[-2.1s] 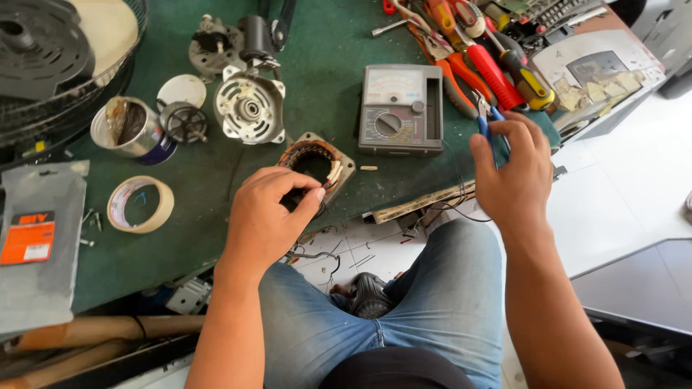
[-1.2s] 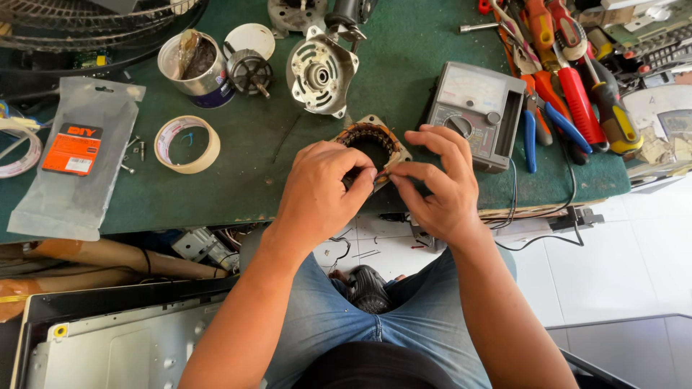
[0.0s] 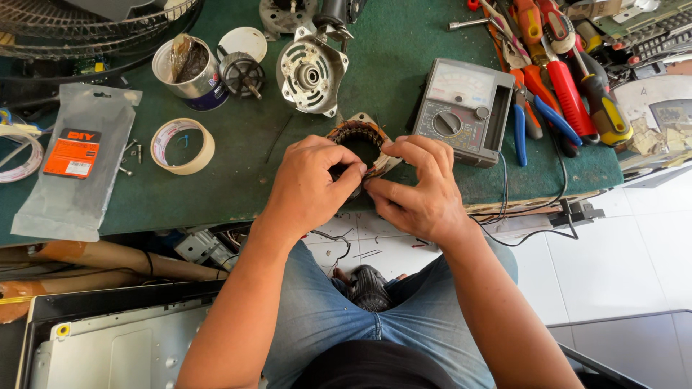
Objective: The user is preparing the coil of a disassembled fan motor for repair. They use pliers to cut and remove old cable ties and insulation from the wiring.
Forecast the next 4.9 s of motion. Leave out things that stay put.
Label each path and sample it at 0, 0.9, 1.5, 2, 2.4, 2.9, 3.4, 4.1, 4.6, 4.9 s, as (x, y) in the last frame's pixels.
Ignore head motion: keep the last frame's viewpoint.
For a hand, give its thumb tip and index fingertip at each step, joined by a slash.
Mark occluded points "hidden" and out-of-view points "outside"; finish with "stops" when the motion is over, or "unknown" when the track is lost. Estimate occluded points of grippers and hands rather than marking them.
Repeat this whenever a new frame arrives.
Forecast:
left hand: (362, 161)/(360, 169) (359, 158)/(356, 165) (360, 162)/(362, 165) (358, 160)/(351, 167) (358, 161)/(347, 172) (356, 158)/(361, 162) (361, 167)/(368, 169) (365, 163)/(359, 163) (363, 151)/(357, 157) (361, 150)/(354, 154)

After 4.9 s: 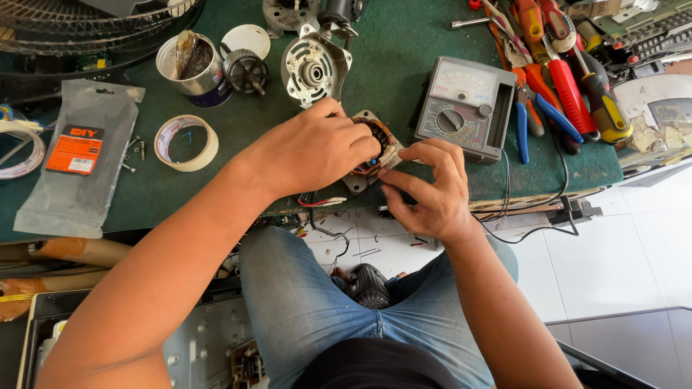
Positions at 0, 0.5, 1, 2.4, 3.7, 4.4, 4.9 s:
left hand: (365, 146)/(358, 151) (368, 161)/(363, 157) (367, 161)/(365, 157) (374, 164)/(367, 166) (376, 161)/(370, 171) (389, 161)/(386, 166) (293, 172)/(296, 173)
right hand: (385, 182)/(382, 173) (386, 178)/(384, 163) (385, 175)/(383, 161) (393, 161)/(394, 160) (396, 161)/(395, 160) stops

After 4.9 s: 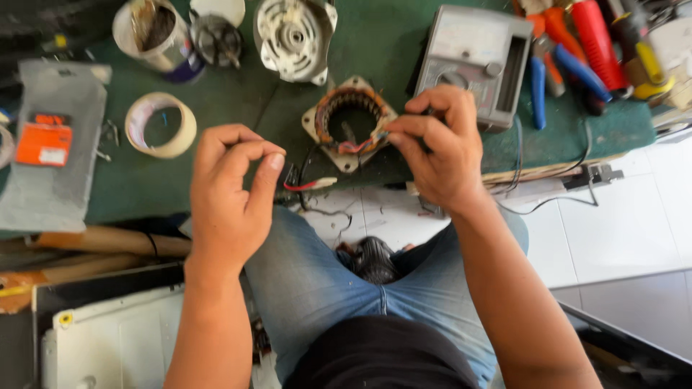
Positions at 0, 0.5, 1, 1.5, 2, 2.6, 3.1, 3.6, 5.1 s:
small blue insulation piece: hidden (378, 140) (381, 135) (377, 135) (383, 134) (396, 118) (401, 120) hidden hidden
left hand: (271, 153)/(276, 154) (301, 159)/(302, 159) (372, 143)/(361, 144) (366, 136)/(364, 140) (370, 138)/(367, 145) (368, 138)/(363, 144) (357, 139)/(348, 131) (363, 183)/(293, 117) (328, 248)/(330, 245)
right hand: (392, 128)/(394, 125) (394, 125)/(388, 130) (395, 130)/(390, 130) (386, 133)/(383, 141) (391, 127)/(392, 126) (407, 115)/(409, 116) (414, 119)/(416, 119) (433, 110)/(431, 117) (377, 249)/(380, 244)

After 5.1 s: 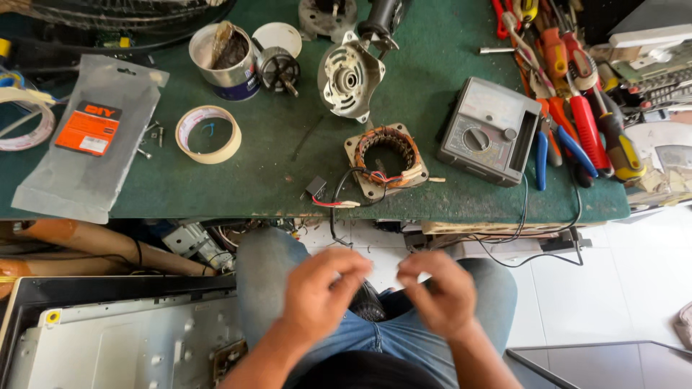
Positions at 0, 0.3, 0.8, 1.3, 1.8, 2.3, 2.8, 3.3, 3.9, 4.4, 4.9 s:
fan motor stator coil with wires: (386, 160) (386, 160) (385, 152) (387, 151) (389, 151) (393, 153) (404, 151) stops
left hand: (365, 263)/(369, 261) (287, 131)/(289, 119) (390, 195)/(374, 184) (382, 183)/(371, 185) (381, 176)/(370, 178) (385, 181)/(371, 184) (422, 165)/(421, 160) (414, 160)/(412, 163) (413, 159)/(410, 161) stops
right hand: (403, 272)/(406, 268) (446, 166)/(452, 164) (418, 172)/(420, 164) (427, 164)/(428, 157) (429, 155)/(425, 152) (437, 158)/(427, 156) (442, 160)/(432, 156) (446, 161)/(441, 156) (443, 167)/(436, 160) (449, 162)/(443, 155) (450, 159)/(448, 151)

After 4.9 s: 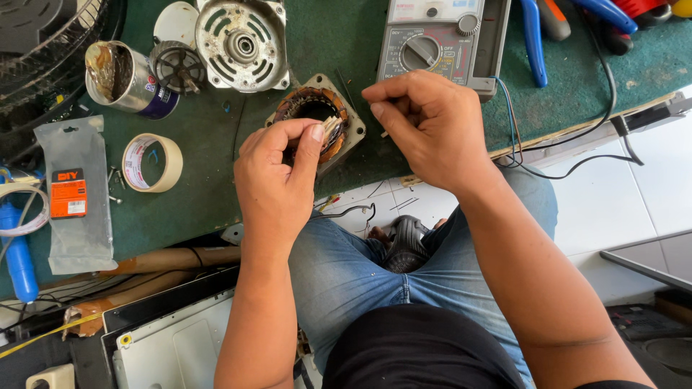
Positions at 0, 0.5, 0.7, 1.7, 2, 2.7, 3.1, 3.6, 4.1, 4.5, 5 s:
fan motor stator coil with wires: (315, 121) (313, 120) (312, 121) (309, 125) (307, 125) (306, 123) (307, 122) (305, 122) (302, 123) (293, 127) (294, 131)
left hand: (313, 130)/(319, 132) (314, 131)/(319, 133) (315, 131)/(320, 132) (302, 144)/(306, 126) (302, 147)/(305, 131) (299, 148)/(299, 135) (299, 147)/(300, 135) (301, 149)/(301, 136) (298, 151)/(301, 136) (300, 149)/(298, 133) (298, 150)/(294, 129)
right hand: (377, 104)/(369, 96) (376, 104)/(367, 95) (373, 107)/(364, 99) (358, 126)/(345, 121) (358, 128)/(342, 119) (354, 127)/(337, 116) (356, 126)/(335, 112) (354, 126)/(337, 114) (351, 130)/(336, 119) (340, 132)/(331, 125) (347, 128)/(329, 113)

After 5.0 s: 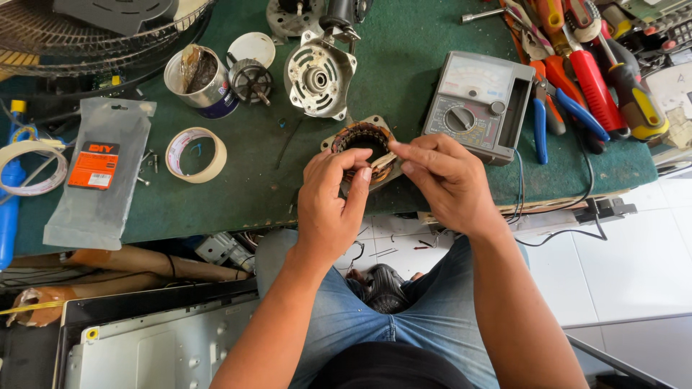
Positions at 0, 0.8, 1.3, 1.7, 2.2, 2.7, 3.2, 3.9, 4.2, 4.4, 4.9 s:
fan motor stator coil with wires: (364, 152) (373, 149) (373, 150) (371, 149) (370, 150) (371, 150) (369, 151) (362, 167) (356, 180) (357, 167) (355, 157)
left hand: (366, 168)/(368, 150) (386, 165)/(390, 148) (381, 165)/(383, 149) (377, 163)/(376, 156) (380, 164)/(374, 155) (375, 163)/(375, 145) (377, 188)/(354, 175) (339, 190)/(334, 189) (330, 189)/(330, 185) (326, 192)/(332, 182) (333, 180)/(328, 167)
right hand: (405, 161)/(397, 145) (407, 159)/(404, 151) (400, 157)/(393, 151) (394, 149)/(387, 149) (395, 159)/(389, 155) (401, 159)/(401, 151) (397, 170)/(401, 163) (409, 169)/(415, 162) unknown

